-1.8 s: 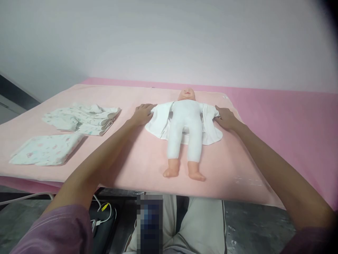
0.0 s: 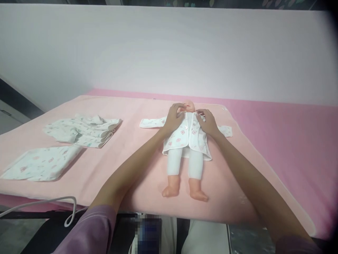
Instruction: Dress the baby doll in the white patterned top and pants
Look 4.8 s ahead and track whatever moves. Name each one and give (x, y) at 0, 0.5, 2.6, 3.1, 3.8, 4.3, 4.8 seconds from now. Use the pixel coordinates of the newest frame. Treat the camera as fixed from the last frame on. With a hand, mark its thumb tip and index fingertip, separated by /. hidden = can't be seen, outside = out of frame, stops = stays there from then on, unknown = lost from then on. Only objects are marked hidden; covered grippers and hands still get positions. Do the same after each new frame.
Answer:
dark smartphone: (151, 236) (151, 236) (153, 245) (157, 235) (174, 221) (178, 221) (178, 219)
left hand: (184, 112)/(185, 108) (161, 116)/(160, 118) outside outside/(152, 249) (170, 237)/(171, 218) (177, 239)/(175, 214) (174, 229)/(175, 216)
right hand: (198, 114)/(196, 113) (211, 126)/(216, 128) outside outside (184, 234)/(183, 236) (186, 232)/(184, 222) (177, 244)/(184, 220)

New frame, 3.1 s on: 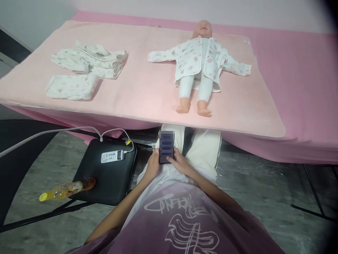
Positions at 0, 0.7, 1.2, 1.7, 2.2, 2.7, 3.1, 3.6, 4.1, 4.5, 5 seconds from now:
dark smartphone: (167, 147) (178, 141) (180, 142) stops
left hand: (158, 149)/(164, 149) (177, 140)/(177, 135) (181, 143)/(179, 135) (180, 137)/(180, 135) (179, 137)/(180, 135) (181, 139)/(180, 135) (181, 139)/(180, 135) (181, 142)/(180, 135) (179, 137)/(180, 135) (180, 140)/(180, 135) (181, 142)/(179, 135)
right hand: (167, 157)/(169, 153) (186, 140)/(185, 143) (187, 141)/(186, 138) (181, 146)/(186, 138) (179, 148)/(187, 138) (186, 142)/(187, 138) (187, 142)/(187, 139) (188, 141)/(186, 139) (185, 142)/(187, 139) (184, 143)/(186, 138) (186, 142)/(187, 139)

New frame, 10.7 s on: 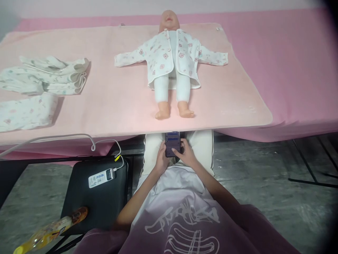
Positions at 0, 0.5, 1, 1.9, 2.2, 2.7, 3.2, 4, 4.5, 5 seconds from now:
left hand: (166, 145)/(168, 140) (168, 146)/(168, 139) (171, 147)/(168, 139) (167, 144)/(168, 140) (166, 144)/(167, 140) (169, 145)/(171, 140) (166, 145)/(168, 140) (167, 145)/(169, 140) (168, 145)/(170, 140) (175, 153)/(171, 139)
right hand: (173, 150)/(177, 142) (173, 147)/(177, 142) (178, 147)/(177, 142) (175, 150)/(176, 142) (174, 150)/(177, 142) (175, 144)/(179, 144) (176, 151)/(177, 143) (176, 147)/(177, 145) (176, 145)/(179, 146) (182, 143)/(179, 145)

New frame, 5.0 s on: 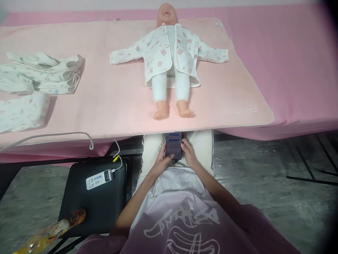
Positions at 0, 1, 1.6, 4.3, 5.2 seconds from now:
dark smartphone: (174, 145) (152, 144) (155, 142) (151, 145) (151, 145)
left hand: (174, 154)/(170, 140) (140, 140)/(145, 135) (145, 137)/(147, 133) (151, 85)/(147, 77) (159, 45)/(155, 50)
right hand: (181, 143)/(178, 146) (158, 135)/(157, 141) (162, 135)/(161, 136) (193, 83)/(197, 78) (178, 52)/(189, 59)

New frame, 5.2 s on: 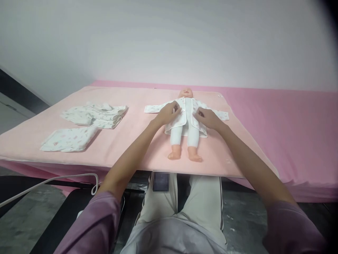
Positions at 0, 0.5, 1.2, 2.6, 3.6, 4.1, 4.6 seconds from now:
white patterned baby top: (185, 115) (184, 115) (185, 114) (176, 116) stops
white patterned baby pants: (70, 139) (70, 139) (70, 139) (73, 140) (193, 106) (216, 65) (199, 84)
left hand: (181, 109)/(178, 111) (188, 113)/(178, 112) (178, 107)/(174, 111) (71, 140)/(57, 142) (172, 66)/(170, 69) (146, 55)/(159, 75) unknown
right hand: (193, 114)/(201, 118) (193, 113)/(199, 114) (198, 109)/(202, 113) (202, 208)/(194, 208) (183, 98)/(186, 68) (223, 28)/(217, 27) (213, 55)/(218, 40)

